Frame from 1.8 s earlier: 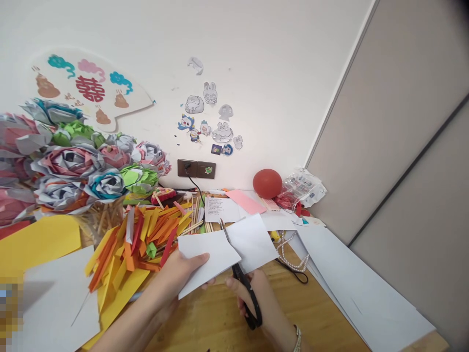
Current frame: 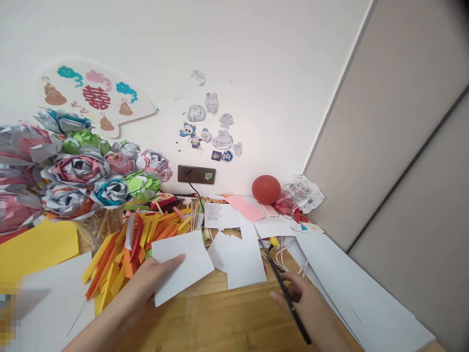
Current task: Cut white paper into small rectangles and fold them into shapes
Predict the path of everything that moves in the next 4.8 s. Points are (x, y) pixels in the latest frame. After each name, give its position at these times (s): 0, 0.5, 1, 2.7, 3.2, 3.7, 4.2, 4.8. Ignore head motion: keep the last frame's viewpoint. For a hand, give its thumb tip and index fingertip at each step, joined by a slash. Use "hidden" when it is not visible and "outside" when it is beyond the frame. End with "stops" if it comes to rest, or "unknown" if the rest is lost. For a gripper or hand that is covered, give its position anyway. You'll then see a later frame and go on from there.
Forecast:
black scissors: (287, 296) (300, 266) (308, 284) stops
creased white paper piece: (182, 264) (178, 267) (189, 281) (195, 266) (200, 264) (199, 269) (227, 256) (228, 248)
white paper rectangle: (245, 262) (245, 262) (234, 251) (212, 244) (208, 266) (208, 272) (235, 267) (253, 258)
white paper rectangle: (218, 251) (218, 251) (220, 255) (194, 246) (202, 262) (201, 267) (227, 262) hidden
left hand: (191, 256)/(186, 258) (187, 258)/(185, 256) (189, 260)/(190, 265) (194, 261)/(194, 256) (200, 274)/(199, 256) (207, 274)/(204, 267) (197, 268)/(196, 269) (198, 268)/(196, 269)
right hand: (273, 294)/(273, 280) (297, 285)/(289, 274) (247, 258)/(238, 250) (219, 259)/(225, 237) (220, 273)/(214, 247) (218, 269)/(210, 253) (228, 257)/(228, 251) (239, 250)/(233, 258)

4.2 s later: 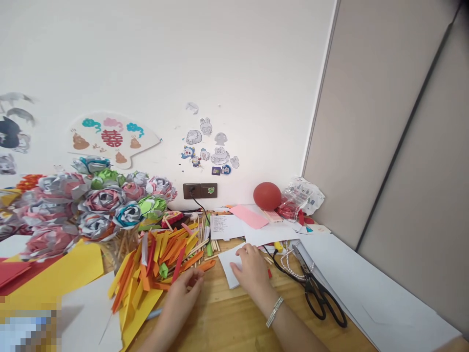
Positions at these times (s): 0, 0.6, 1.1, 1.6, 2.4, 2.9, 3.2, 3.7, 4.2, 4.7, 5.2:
creased white paper piece: (233, 264) (234, 257) (206, 260) (209, 270) (210, 275) (209, 279) (208, 291) (211, 294) (214, 315) (210, 294) (214, 277)
white paper rectangle: (232, 269) (242, 259) stops
left hand: (205, 277)/(204, 278) (206, 277)/(205, 279) (199, 265)/(201, 260) (203, 272)/(198, 268) (211, 280)/(209, 283) (211, 285)/(210, 280) (212, 282)/(209, 278) (210, 281)/(214, 280) (219, 309)/(216, 316) (197, 272)/(224, 291) (211, 274)/(207, 294)
right hand: (234, 265)/(234, 260) (244, 258)/(239, 266) (224, 259)/(224, 258) (219, 273)/(222, 275) (220, 277)/(228, 285) (218, 278)/(226, 282) (221, 273)/(213, 277) (223, 277)/(216, 272) (222, 292)/(212, 300) (222, 275)/(217, 276) (226, 262)/(219, 270)

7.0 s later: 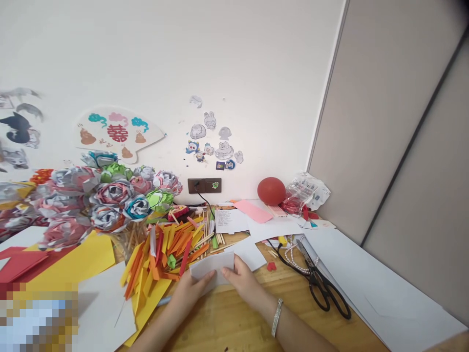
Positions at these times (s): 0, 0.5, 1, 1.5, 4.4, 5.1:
left hand: (217, 270)/(217, 266) (214, 272)/(217, 270) (211, 272)/(217, 271) (212, 264)/(213, 276) unknown
right hand: (221, 267)/(219, 260) (224, 266)/(223, 270) (224, 269)/(229, 277) (224, 267)/(233, 274) (235, 260)/(239, 269) (235, 260)/(239, 272)

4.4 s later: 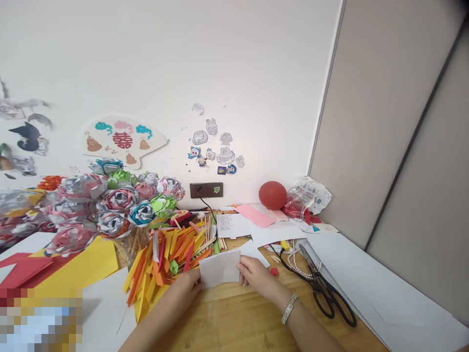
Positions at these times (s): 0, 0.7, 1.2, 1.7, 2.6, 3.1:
creased white paper piece: (220, 268) (223, 269) (229, 269) (229, 264) (222, 264) (221, 260)
right hand: (237, 265)/(242, 274) (237, 265)/(242, 277) (237, 271)/(243, 286) unknown

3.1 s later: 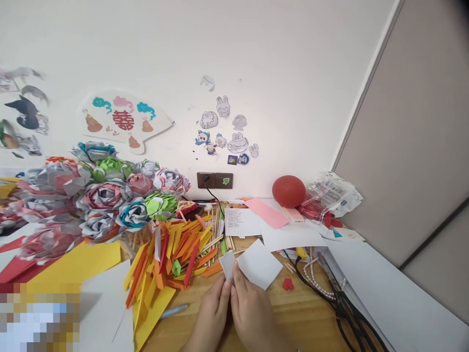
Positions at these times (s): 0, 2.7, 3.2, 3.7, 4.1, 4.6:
creased white paper piece: (228, 266) hidden hidden (235, 284) (235, 287) (233, 289)

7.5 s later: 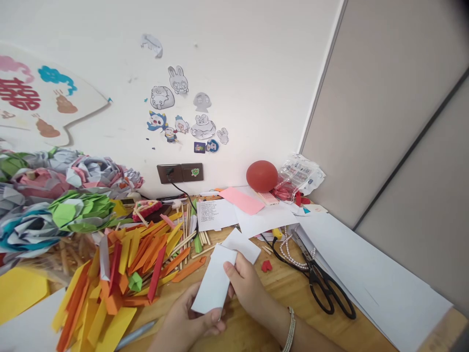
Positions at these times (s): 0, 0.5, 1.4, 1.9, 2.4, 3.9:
creased white paper piece: (215, 281) (214, 279) (213, 269) (208, 273) (202, 287) (196, 274)
left hand: (226, 307)/(218, 291) (226, 302)/(216, 290) (215, 292)/(207, 278) (210, 287)/(203, 305) (204, 282)/(213, 307) (200, 280)/(201, 265)
right hand: (223, 263)/(224, 272) (224, 263)/(223, 271) (228, 255)/(225, 252) (226, 266)/(222, 258) (223, 266)/(216, 273) (211, 293)/(205, 278)

